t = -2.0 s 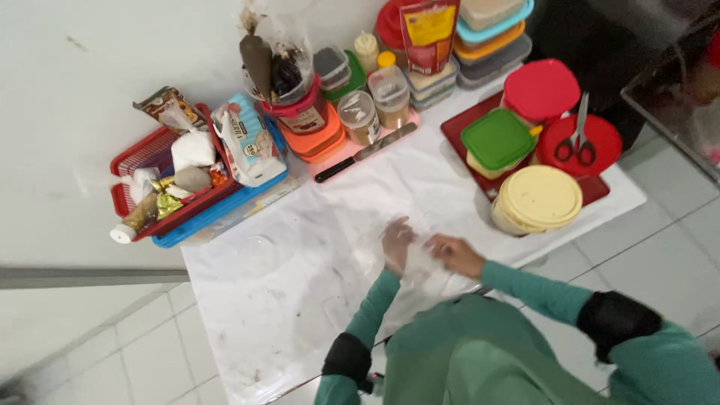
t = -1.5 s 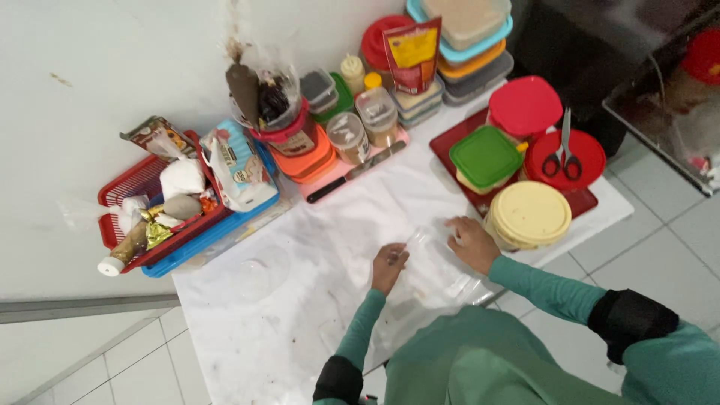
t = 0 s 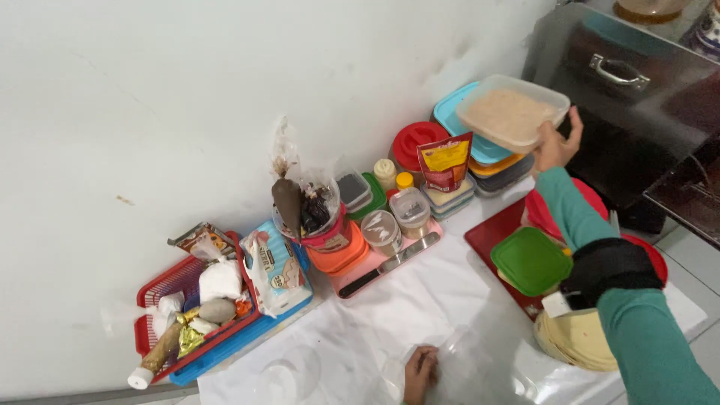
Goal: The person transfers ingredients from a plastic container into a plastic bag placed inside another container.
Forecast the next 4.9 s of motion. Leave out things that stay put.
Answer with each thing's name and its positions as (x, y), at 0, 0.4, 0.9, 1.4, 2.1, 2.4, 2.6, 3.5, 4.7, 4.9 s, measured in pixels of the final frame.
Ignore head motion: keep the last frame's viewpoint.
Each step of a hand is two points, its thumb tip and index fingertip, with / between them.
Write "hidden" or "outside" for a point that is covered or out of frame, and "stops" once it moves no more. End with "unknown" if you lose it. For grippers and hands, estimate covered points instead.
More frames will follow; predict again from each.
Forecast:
large translucent plastic container: (512, 117) (543, 194) (446, 379) outside outside outside outside outside outside outside
frosted plastic lid with rounded corners: (513, 110) (546, 189) (447, 371) outside outside outside outside outside outside (368, 399)
left hand: (432, 353)/(436, 349) (426, 346)/(422, 331) (417, 366)/(415, 343) (400, 393)/(396, 368) (400, 395)/(398, 372) (397, 391)/(393, 371) (386, 387)/(377, 370) (392, 401)/(375, 384) (380, 394)/(377, 392) (380, 399)/(375, 388)
right hand: (544, 123)/(575, 107) (604, 206)/(619, 169) (493, 398)/(496, 341) (424, 399)/(437, 369) (413, 401)/(441, 382) (411, 390)/(435, 376) (400, 371)/(418, 361) (370, 375)/(378, 367) (398, 402)/(392, 399) (394, 360)/(392, 355)

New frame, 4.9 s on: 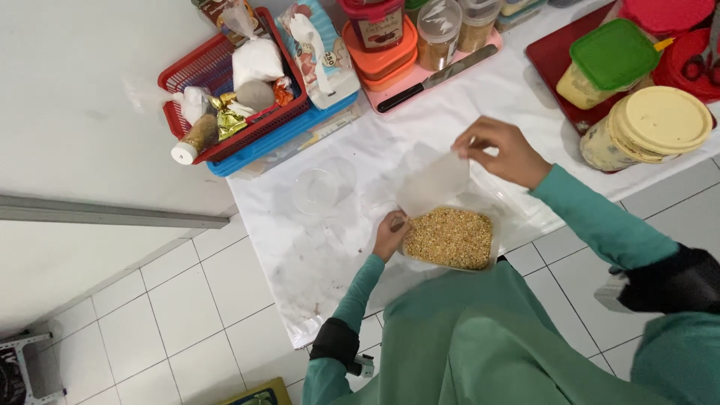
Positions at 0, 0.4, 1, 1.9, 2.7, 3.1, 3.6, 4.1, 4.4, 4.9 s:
large translucent plastic container: (448, 237) (447, 240) (439, 219) (573, 184) (574, 183) (573, 186) (569, 186) (567, 188) (567, 187) (561, 184)
frosted plastic lid with rounded corners: (434, 185) (420, 153) (416, 161) stops
left hand: (409, 224)/(406, 216) (409, 228)/(408, 205) (389, 211)/(396, 193) (478, 183)/(467, 171) (479, 191)/(469, 178) (478, 192)/(467, 179) (477, 193)/(467, 180) (480, 193)/(469, 179) stops
right hand: (460, 157)/(458, 152) (457, 134)/(458, 125) (478, 183)/(472, 171) (637, 175)/(631, 161) (626, 177)/(629, 160) (629, 174)/(629, 157) (624, 176)/(626, 158) (622, 175)/(624, 158) (620, 173)/(624, 155) (604, 157)/(601, 140)

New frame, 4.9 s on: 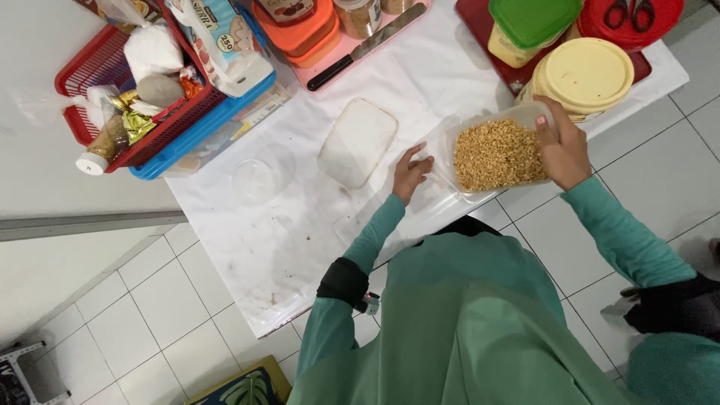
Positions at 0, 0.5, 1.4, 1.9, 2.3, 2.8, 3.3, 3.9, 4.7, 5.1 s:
large translucent plastic container: (502, 150) (490, 146) (480, 146) (474, 148) (473, 147) (473, 143) (474, 146) (471, 143) (479, 144) (478, 141)
right hand: (541, 116)/(538, 96) (515, 106)/(507, 87) (496, 116)/(488, 89) (490, 118)/(480, 92) (502, 121)/(485, 96) (497, 118)/(480, 87) (499, 130)/(478, 94) (499, 125)/(469, 99) (467, 140)/(464, 100) (491, 131)/(487, 93)

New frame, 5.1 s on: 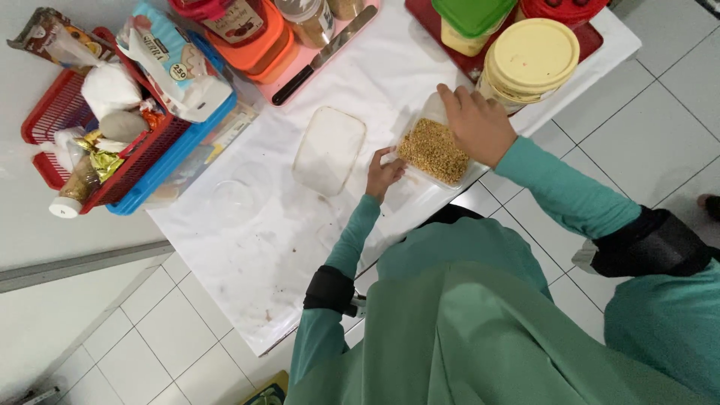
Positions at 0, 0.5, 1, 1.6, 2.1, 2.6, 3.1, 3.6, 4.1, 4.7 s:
large translucent plastic container: (441, 135) (425, 141) (419, 140) (414, 142) (408, 144) (400, 146) (396, 148) (386, 151) (390, 153) (392, 158)
right hand: (453, 124)/(443, 88) (449, 125)/(415, 108) (447, 124)/(411, 111) (443, 124)/(406, 112) (449, 122)/(416, 112) (440, 122)/(406, 111) (450, 124)/(415, 114) (434, 125)/(398, 117) (445, 129)/(411, 123) (441, 141)/(404, 136)

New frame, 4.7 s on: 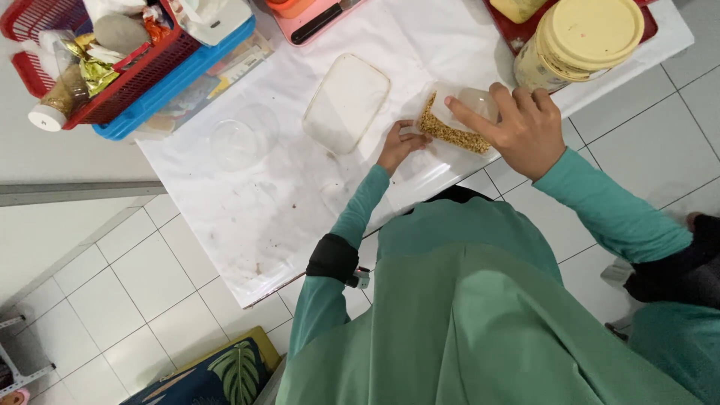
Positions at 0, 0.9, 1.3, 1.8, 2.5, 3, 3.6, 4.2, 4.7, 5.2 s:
large translucent plastic container: (466, 114) (463, 106) (484, 61) (392, 185) (304, 199) stops
shallow clear plastic container: (456, 130) (454, 126) (460, 121) (480, 134) (463, 123) (413, 151) (393, 162) (405, 147) (415, 148) (416, 155)
left hand: (424, 138)/(415, 123) (425, 135)/(414, 122) (424, 136)/(413, 122) (349, 194)/(364, 183) (280, 188)/(271, 177) (358, 188)/(365, 177) (365, 173)/(363, 155) (409, 184)/(394, 125) (415, 187)/(395, 125) (417, 181)/(403, 120)
right hand: (486, 112)/(449, 101) (499, 96)/(458, 85) (548, 63)/(528, 35) (422, 164)/(418, 139) (467, 156)/(476, 92) (421, 178)/(426, 129) (412, 191)/(397, 140) (468, 144)/(500, 99) (486, 143)/(532, 115) (524, 129)/(523, 114)

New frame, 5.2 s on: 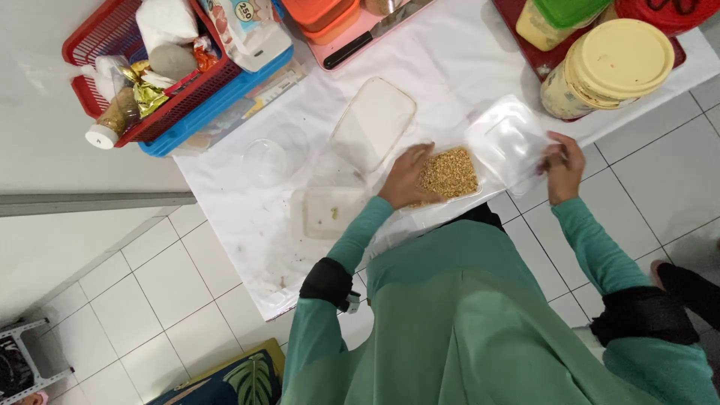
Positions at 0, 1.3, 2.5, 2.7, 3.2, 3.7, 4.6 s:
shallow clear plastic container: (443, 175) (441, 192) (445, 188) (446, 186) (447, 191) (465, 191) outside
clear rectangular plastic lid: (509, 141) (443, 190) (447, 183) (446, 182) (445, 188) (465, 187) outside
left hand: (444, 200)/(430, 141) (441, 226)/(420, 166) (463, 207)/(433, 157) (462, 207)/(434, 156) (453, 188)/(430, 163) (439, 170)/(444, 162) (429, 165)/(436, 161)
right hand: (551, 151)/(549, 137) (455, 155)/(449, 150) (448, 183)/(444, 158) (451, 180)/(448, 159) (465, 169)/(471, 153) (478, 154)/(471, 152) outside

